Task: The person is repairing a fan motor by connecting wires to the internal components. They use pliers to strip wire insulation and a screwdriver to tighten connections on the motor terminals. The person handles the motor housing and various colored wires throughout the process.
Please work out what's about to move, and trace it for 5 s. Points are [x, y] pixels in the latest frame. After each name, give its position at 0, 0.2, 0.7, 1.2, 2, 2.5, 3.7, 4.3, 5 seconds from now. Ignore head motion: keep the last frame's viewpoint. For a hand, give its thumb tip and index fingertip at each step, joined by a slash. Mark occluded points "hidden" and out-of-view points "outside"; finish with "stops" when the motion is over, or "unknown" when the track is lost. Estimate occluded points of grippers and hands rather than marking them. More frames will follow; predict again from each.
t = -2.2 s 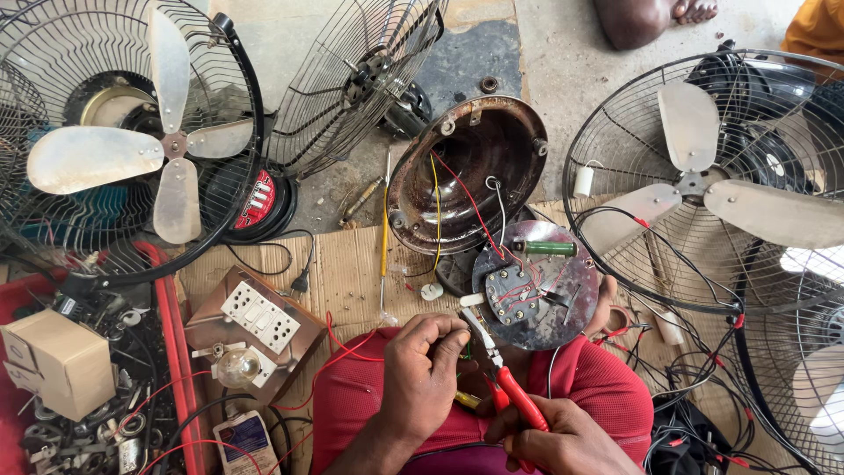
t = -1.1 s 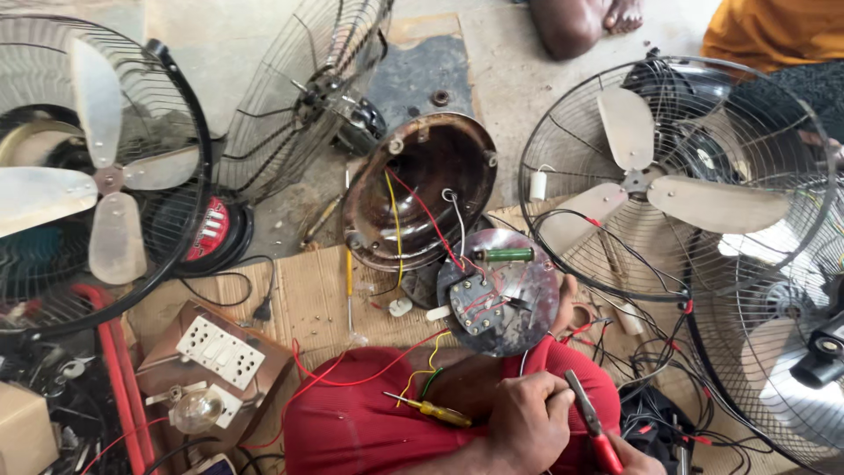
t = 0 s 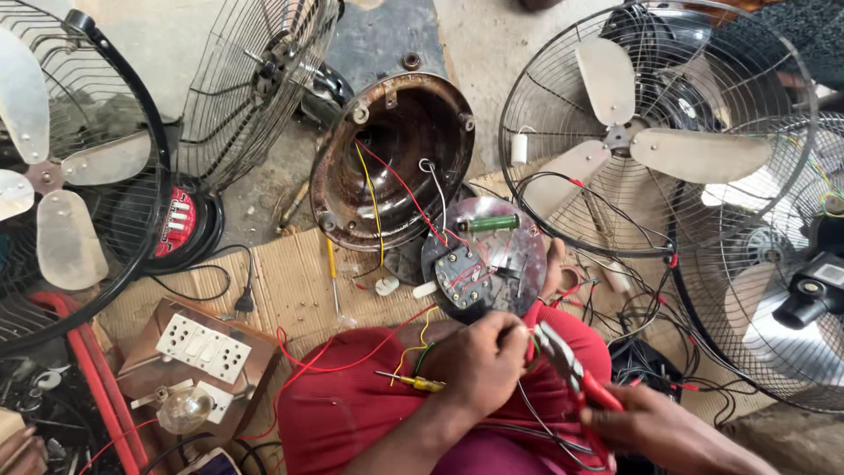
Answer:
red-handled pliers: [580, 381] [568, 411] [562, 414] stops
green wire: [534, 354] [501, 388] [526, 352] [525, 358] [496, 386] [485, 384] [453, 399] stops
left hand: [520, 328]/[523, 330] [507, 334]/[509, 339] [516, 343]/[521, 351] [515, 342]/[521, 348] [494, 332]/[495, 339] [464, 356]/[466, 348] [411, 279]/[391, 231] [385, 260]/[396, 243] [368, 325]/[363, 328]
right hand: [577, 415]/[576, 419] [581, 440]/[589, 441] [547, 340]/[532, 344] [547, 329]/[537, 348] [512, 350]/[500, 328] [527, 338]/[518, 325] [441, 278]/[441, 239] [505, 188]/[517, 210] [584, 314]/[582, 312]

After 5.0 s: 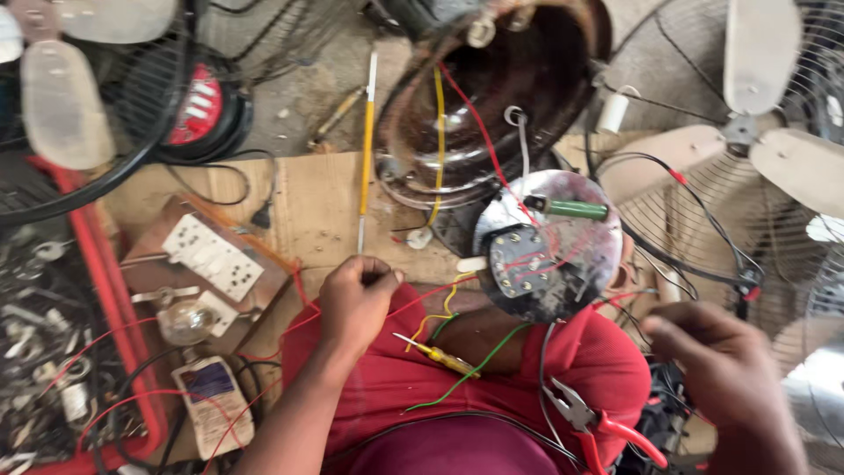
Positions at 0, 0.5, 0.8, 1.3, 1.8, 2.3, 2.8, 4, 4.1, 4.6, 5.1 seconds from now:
green wire: [475, 369] [537, 328] [518, 328] [520, 381] [518, 391] [520, 374] [515, 370] [525, 357] stops
left hand: [398, 274]/[390, 275] [537, 334]/[529, 332] [511, 338]/[506, 332] [542, 338]/[551, 346] [527, 301]/[513, 275] [528, 286]/[514, 260] [528, 283]/[517, 260] [537, 269]/[529, 247] stops
right hand: [651, 326]/[647, 321] [630, 306]/[631, 292] [648, 304]/[647, 286] [561, 315]/[548, 301] [566, 299]/[563, 286] [557, 294]/[562, 275] [555, 287]/[564, 275] [575, 301]/[619, 281] [575, 295]/[637, 275] [551, 279]/[619, 251] [554, 279]/[592, 247]

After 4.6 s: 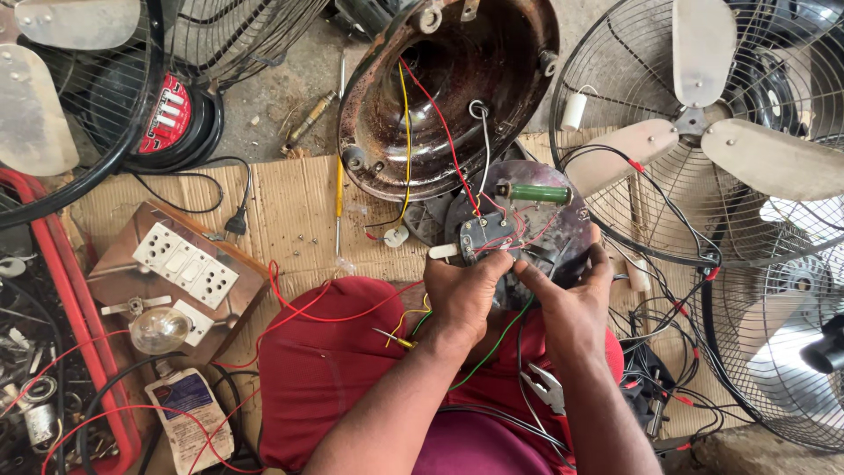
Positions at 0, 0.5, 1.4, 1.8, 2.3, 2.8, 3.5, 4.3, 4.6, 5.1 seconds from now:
round metal plate with switch and green resistor: [520, 232] [520, 232] [522, 232] [524, 234] [520, 233] [522, 232] [521, 231] [523, 235] [532, 233] [537, 237]
green wire: [502, 338] [498, 341] [493, 349] [494, 353] [493, 350] [496, 345] [495, 342] [501, 352] [508, 351] [510, 354]
yellow wire: [409, 142] [409, 142] [409, 142] [410, 145] [411, 141] [433, 152] [461, 153] [477, 150] [468, 148] [449, 146]
small white capacitor: [396, 236] [396, 236] [396, 236] [396, 236] [389, 238] [400, 265] [451, 257] hidden hidden hidden
left hand: [506, 252]/[497, 235] [503, 252]/[495, 233] [379, 263]/[374, 263] [371, 242]/[366, 226] [373, 241]/[373, 228] [394, 258]/[393, 224] [454, 270]/[462, 259] [450, 244]/[451, 233] [481, 245]/[485, 231] [484, 246]/[493, 237]
right hand: [522, 266]/[586, 236] [526, 265]/[560, 233] [524, 262]/[559, 225] [525, 268]/[576, 218] [523, 267]/[590, 218] [527, 264]/[596, 219] [524, 264]/[601, 220] [526, 266]/[611, 222] [524, 266]/[619, 221] [517, 269]/[621, 222]

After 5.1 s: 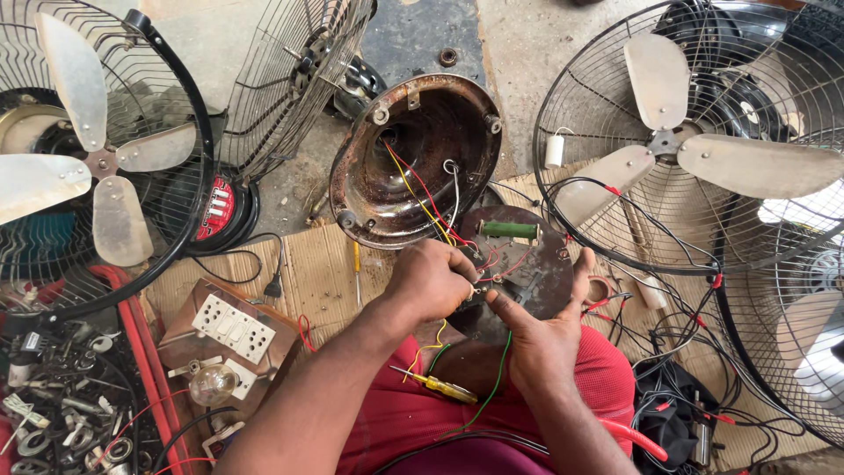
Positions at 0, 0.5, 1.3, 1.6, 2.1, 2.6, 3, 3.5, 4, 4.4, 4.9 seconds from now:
round metal plate with switch and green resistor: [509, 272] [508, 270] [505, 273] [504, 276] [505, 279] [500, 275] [484, 283] [477, 305] [474, 299] [475, 301] [468, 307]
green wire: [498, 381] [498, 380] [499, 384] [498, 385] [502, 384] [502, 373] [491, 386] [478, 367] [476, 360] [477, 381] [477, 389]
left hand: [468, 285]/[476, 277] [472, 288]/[476, 277] [481, 281]/[474, 277] [480, 283]/[461, 254] [474, 319]/[461, 301] [483, 292]/[469, 276] [465, 291]/[457, 272] [444, 309]/[445, 285] [449, 303]/[447, 281] stops
right hand: [494, 302]/[585, 250] [494, 301]/[584, 250] [496, 297]/[583, 252] [498, 292]/[583, 252] [501, 293]/[585, 254] [498, 294]/[587, 257] [493, 306]/[552, 265] [559, 255]/[561, 250] [549, 272]/[562, 269] [561, 264]/[549, 262] [463, 308]/[473, 284]

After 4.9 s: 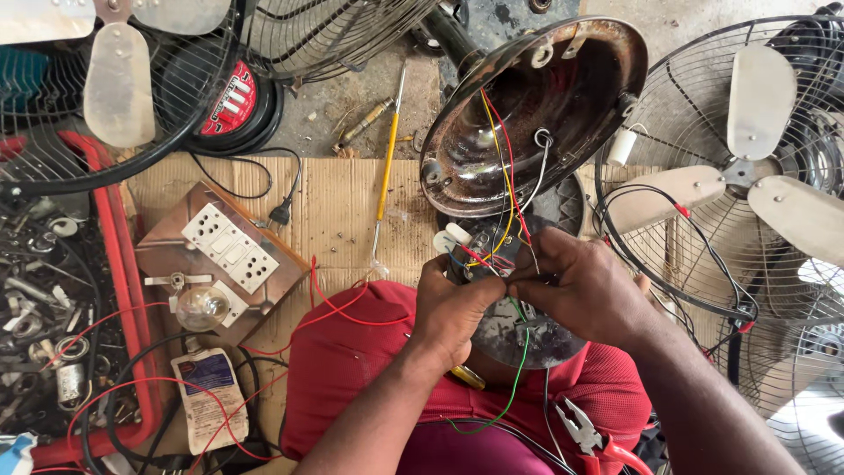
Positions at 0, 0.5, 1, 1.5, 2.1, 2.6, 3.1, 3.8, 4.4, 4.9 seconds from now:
left hand: [503, 285]/[502, 259] [504, 286]/[505, 258] [503, 289]/[503, 260] [496, 285]/[498, 261] [498, 290]/[499, 263] [498, 287]/[492, 257] [500, 290]/[488, 252] [499, 289]/[491, 254] [499, 288]/[493, 255] [485, 297]/[487, 271]
right hand: [516, 293]/[533, 269] [515, 289]/[521, 265] [516, 286]/[517, 256] [526, 300]/[510, 278] [517, 297]/[527, 286] [526, 298]/[519, 275] [526, 294]/[521, 279] [528, 299]/[522, 278] [526, 297]/[526, 280] [621, 281]/[620, 266]

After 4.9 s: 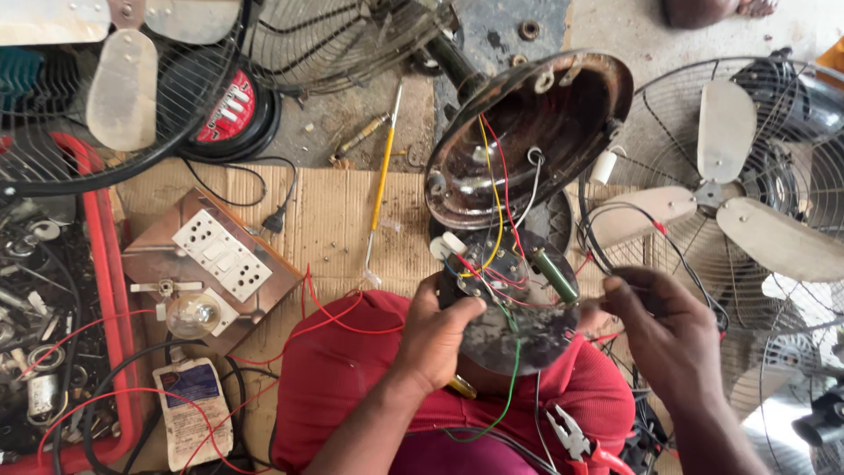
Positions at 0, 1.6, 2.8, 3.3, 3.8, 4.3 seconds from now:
red-handled pliers: [587, 453] hidden [624, 325] [616, 326] [603, 328] [597, 319]
round metal plate with switch and green resistor: [510, 302] [521, 277] [524, 231] [527, 228] [529, 228] [526, 221]
green wire: [510, 389] [511, 300] [542, 233] [541, 237] [541, 238] [534, 242]
small white capacitor: [440, 248] [440, 225] [513, 167] [517, 170] [526, 169] [514, 169]
left hand: [481, 304]/[482, 280] [497, 293]/[504, 275] [485, 283]/[508, 242] [492, 279]/[512, 244] [494, 279]/[513, 245] [502, 272]/[510, 246]

